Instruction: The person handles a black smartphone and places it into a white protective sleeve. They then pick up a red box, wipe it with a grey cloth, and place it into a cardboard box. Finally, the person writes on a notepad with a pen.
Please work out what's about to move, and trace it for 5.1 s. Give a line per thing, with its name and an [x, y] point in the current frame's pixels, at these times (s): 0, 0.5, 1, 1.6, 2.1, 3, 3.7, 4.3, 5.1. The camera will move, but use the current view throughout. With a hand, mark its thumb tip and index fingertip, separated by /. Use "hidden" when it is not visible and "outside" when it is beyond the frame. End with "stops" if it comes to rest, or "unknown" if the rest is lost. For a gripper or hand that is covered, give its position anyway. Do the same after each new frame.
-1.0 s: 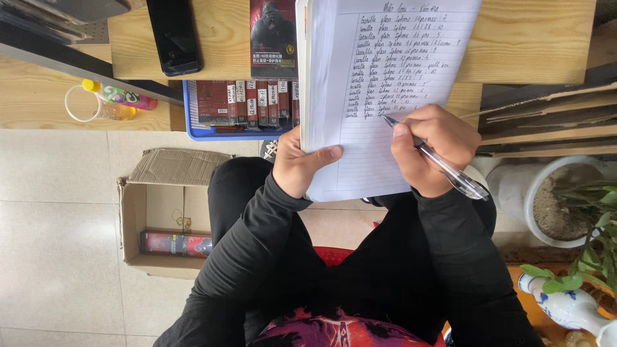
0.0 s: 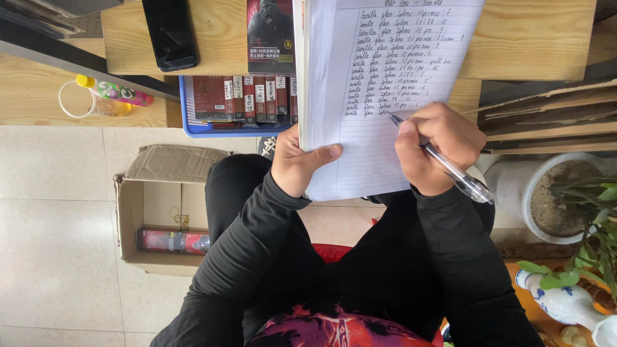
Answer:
white lined notebook: [384, 90] [379, 86] [388, 110] [399, 99] [397, 97] [389, 103] stops
clear pen with grey grip: [442, 159] [453, 151] [489, 137] [470, 145] [464, 169] [458, 172] [462, 176] [461, 175] [473, 179]
left hand: [348, 148]/[339, 134] [345, 146]/[337, 133] [353, 158]/[354, 145] [357, 152]/[349, 157] [349, 158]/[345, 150] [343, 162]/[335, 155] [341, 162]/[330, 163] [342, 163]/[329, 164] [340, 163]/[335, 154]
right hand: [408, 117]/[418, 151] [416, 111]/[428, 144] [464, 113]/[472, 132] [438, 127]/[451, 140] [430, 140]/[436, 142] [425, 138]/[432, 145] [426, 140]/[432, 149] [429, 140]/[434, 149] [440, 141]/[444, 150]

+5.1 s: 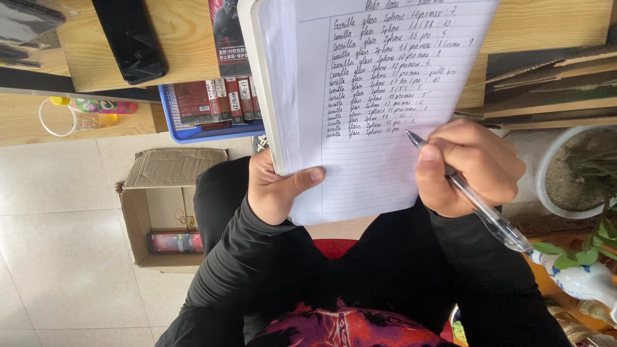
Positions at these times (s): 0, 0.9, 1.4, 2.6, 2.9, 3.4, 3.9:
left hand: [323, 175]/[317, 166] [323, 177]/[314, 171] [322, 177]/[313, 173] [321, 172]/[316, 158] [320, 170]/[316, 151] [320, 171]/[315, 162] [320, 170]/[317, 154]
right hand: [429, 150]/[436, 157] [429, 149]/[438, 163] [431, 148]/[438, 162] [431, 140]/[437, 157] [440, 136]/[446, 155] [432, 137]/[441, 155] [434, 133]/[440, 151]

